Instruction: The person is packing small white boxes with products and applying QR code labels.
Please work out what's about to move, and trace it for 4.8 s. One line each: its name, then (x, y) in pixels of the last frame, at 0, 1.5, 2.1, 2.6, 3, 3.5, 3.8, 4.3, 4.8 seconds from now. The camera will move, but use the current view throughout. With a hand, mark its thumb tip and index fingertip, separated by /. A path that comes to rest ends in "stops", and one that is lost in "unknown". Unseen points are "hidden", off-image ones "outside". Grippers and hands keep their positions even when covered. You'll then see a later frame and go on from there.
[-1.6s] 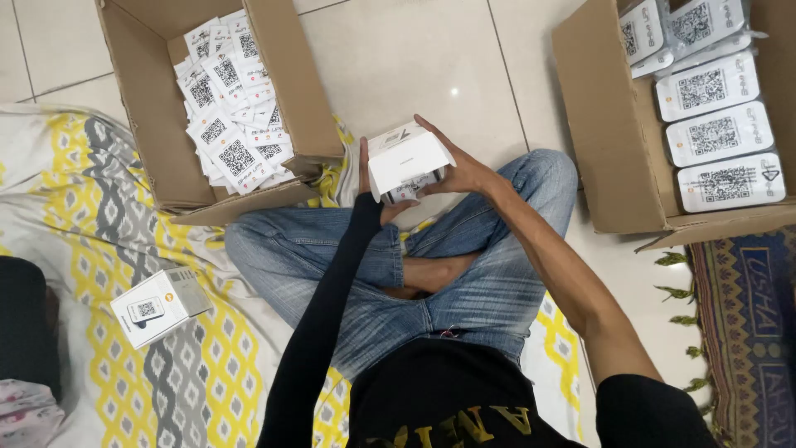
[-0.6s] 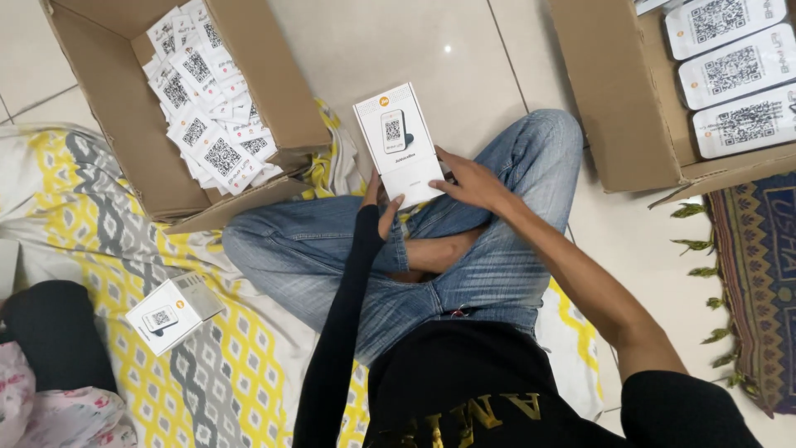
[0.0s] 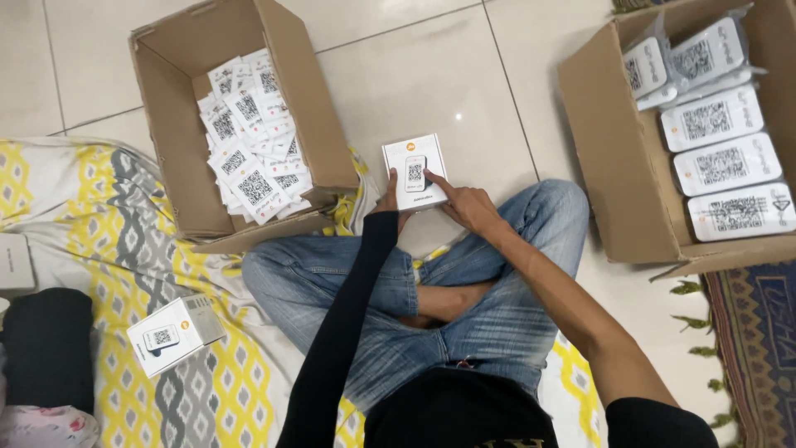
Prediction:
small white product box: (172, 335) (172, 335) (205, 305) (231, 336) (329, 228) (417, 181) (409, 187) (405, 188) (409, 211)
left hand: (413, 212)/(388, 170) (297, 244)/(270, 221) (147, 348)/(134, 360) (222, 372)/(214, 360) (320, 290)/(281, 249) (414, 210)/(391, 191) (425, 243)/(427, 192) (425, 205)/(421, 199) (374, 160)/(373, 127)
right hand: (442, 212)/(428, 170) (305, 239)/(277, 213) (219, 320)/(214, 272) (226, 342)/(215, 312) (360, 262)/(355, 214) (449, 192)/(449, 177) (437, 208)/(443, 193) (424, 271)/(415, 236) (429, 262)/(412, 228)

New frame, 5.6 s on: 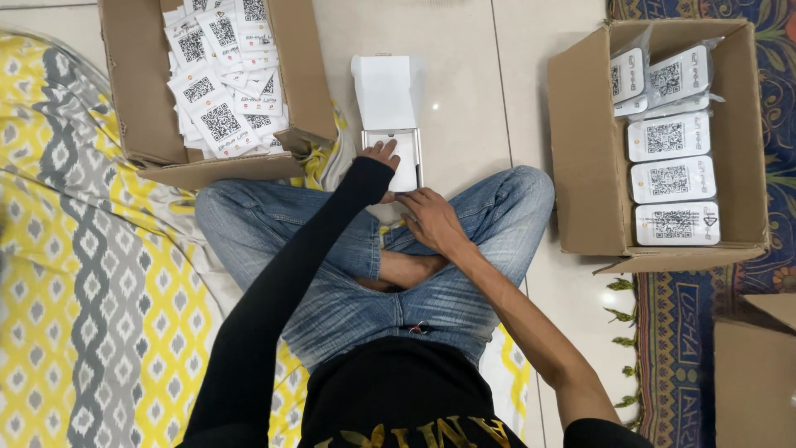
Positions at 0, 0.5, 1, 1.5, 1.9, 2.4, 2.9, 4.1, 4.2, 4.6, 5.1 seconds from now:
small white product box: (391, 159) (393, 153) (403, 151) (400, 147) (400, 147) (408, 151) (409, 154) (413, 193) stops
plastic-wrapped white QR device: (673, 180) (673, 180) (673, 180) (673, 180) (673, 180) (673, 180) (673, 180) (690, 199) (667, 201) (661, 199) (631, 209)
left hand: (384, 193)/(389, 159) (390, 166)/(401, 150) (397, 172)/(409, 153) (392, 173)/(406, 151) (394, 166)/(407, 152) (396, 178)/(410, 149) (399, 172)/(406, 119) (657, 232)/(703, 202) (662, 236)/(708, 207) (652, 223)/(697, 191) (580, 190)/(606, 151)
right hand: (407, 217)/(401, 197) (400, 213)/(398, 189) (398, 216)/(395, 182) (400, 208)/(401, 177) (399, 209)/(402, 183) (400, 220)/(405, 195) (423, 177)/(418, 115) (654, 215)/(705, 200) (646, 209)/(685, 196) (657, 200)/(684, 187) (631, 205)/(655, 191)

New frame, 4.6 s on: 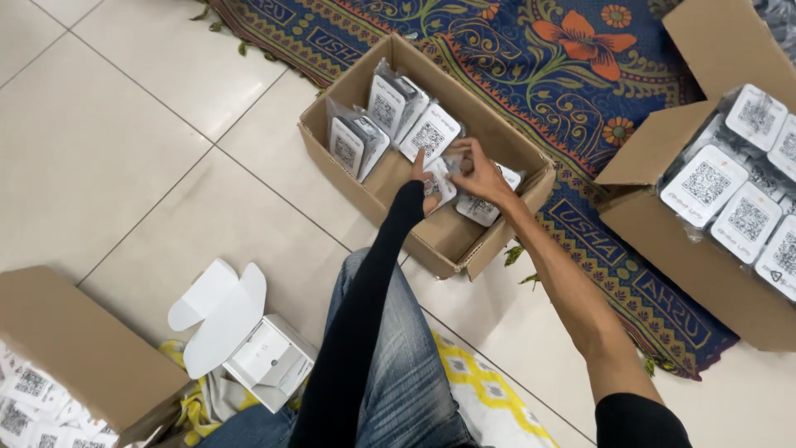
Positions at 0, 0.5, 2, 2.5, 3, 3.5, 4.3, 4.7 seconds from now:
plastic-wrapped white QR device: (438, 182) (430, 204) outside (245, 372) (246, 365) (252, 350) (260, 353) (232, 355)
left hand: (450, 201)/(451, 159) (376, 231)/(363, 193) (290, 409)/(283, 389) (287, 384)/(253, 347) (280, 380)/(254, 350) (289, 372)/(254, 341) (289, 369)/(251, 337) (145, 378)/(136, 366)
right hand: (445, 177)/(456, 149) (433, 196)/(440, 170) outside/(305, 402) (299, 368)/(284, 332) (302, 361)/(264, 350) (300, 347)/(269, 314) (318, 345)/(267, 309) (148, 374)/(129, 359)

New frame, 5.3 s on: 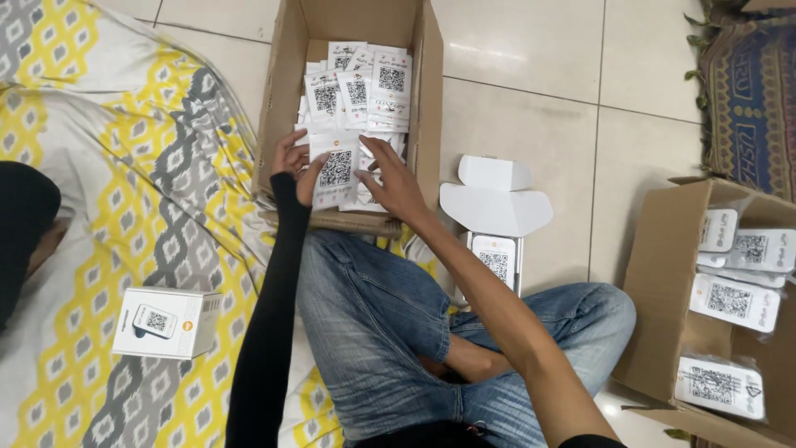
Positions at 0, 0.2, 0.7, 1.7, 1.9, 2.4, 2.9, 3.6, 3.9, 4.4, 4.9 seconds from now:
small white product box: (495, 258) (495, 258) (495, 258) (492, 276) (498, 275) (485, 241) (480, 237) (479, 211) (492, 212) hidden hidden
white QR code label card: (333, 169) (404, 219) (478, 256) (482, 278) hidden hidden hidden hidden hidden hidden hidden
left hand: (332, 165)/(310, 133) (379, 215)/(381, 209) (465, 247)/(446, 239) (462, 272)/(470, 229) (478, 287)/(479, 239) (449, 263)/(467, 240) (451, 272)/(445, 243) (450, 245)/(455, 197) (462, 300)/(462, 290) (454, 274)/(458, 247) (403, 292)/(403, 266)
right hand: (356, 177)/(365, 142) (427, 213)/(428, 212) (501, 254)/(508, 257) (516, 275)/(516, 243) (502, 294)/(519, 246) (504, 277)/(508, 241) (492, 281)/(504, 252) (491, 251)/(494, 213) (478, 306)/(471, 290) (469, 279)/(469, 250) (412, 290)/(403, 263)

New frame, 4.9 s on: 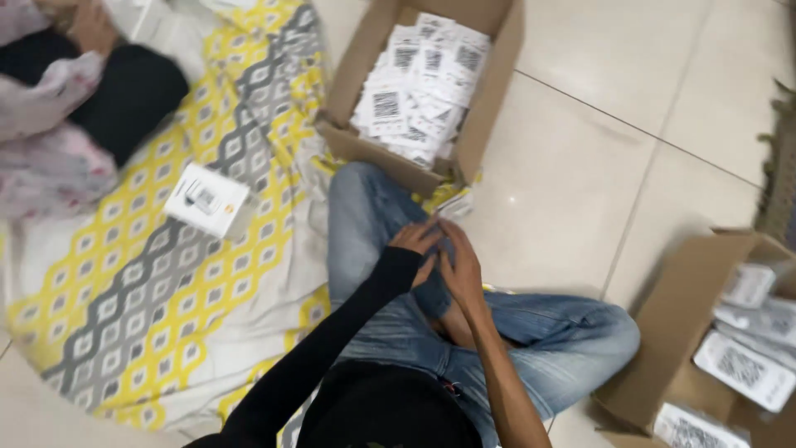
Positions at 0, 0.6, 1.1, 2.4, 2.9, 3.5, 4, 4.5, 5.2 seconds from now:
small white product box: (206, 200) (251, 223) (277, 221) (524, 234) (521, 222) (518, 242) (521, 239) (515, 244) (511, 242)
left hand: (431, 258)/(439, 233) (201, 231)/(179, 222) (289, 266)/(250, 237) (506, 261)/(540, 253) (508, 259)/(521, 251) (518, 251)/(517, 243) (523, 242)/(528, 231) (528, 243)/(526, 229) (493, 260)/(505, 253)
right hand: (443, 250)/(443, 222) (291, 250)/(293, 223) (300, 244)/(306, 198) (537, 265)/(532, 257) (531, 308)/(539, 294) (494, 297)/(510, 262) (502, 294)/(525, 259) (499, 291)/(507, 268) (496, 296)/(506, 268)

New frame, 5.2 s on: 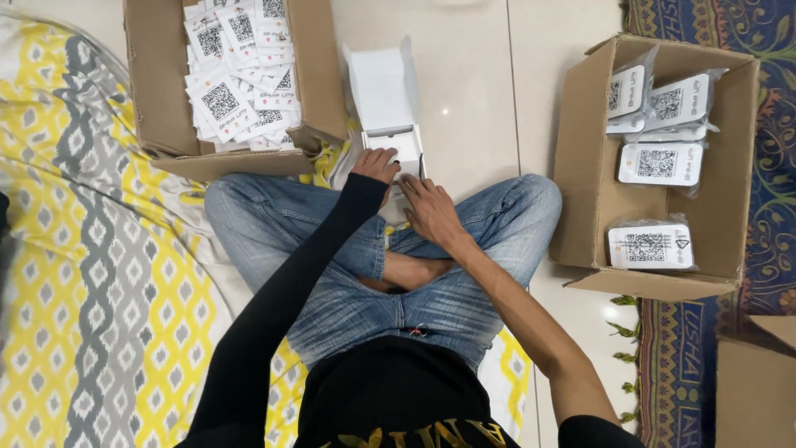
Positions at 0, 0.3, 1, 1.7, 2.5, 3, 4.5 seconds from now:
left hand: (390, 180)/(396, 168) (392, 180)/(394, 162) (381, 190)/(392, 160) (389, 166)/(396, 144) (391, 172)/(404, 136) (394, 170)/(405, 140) (398, 180)/(399, 149)

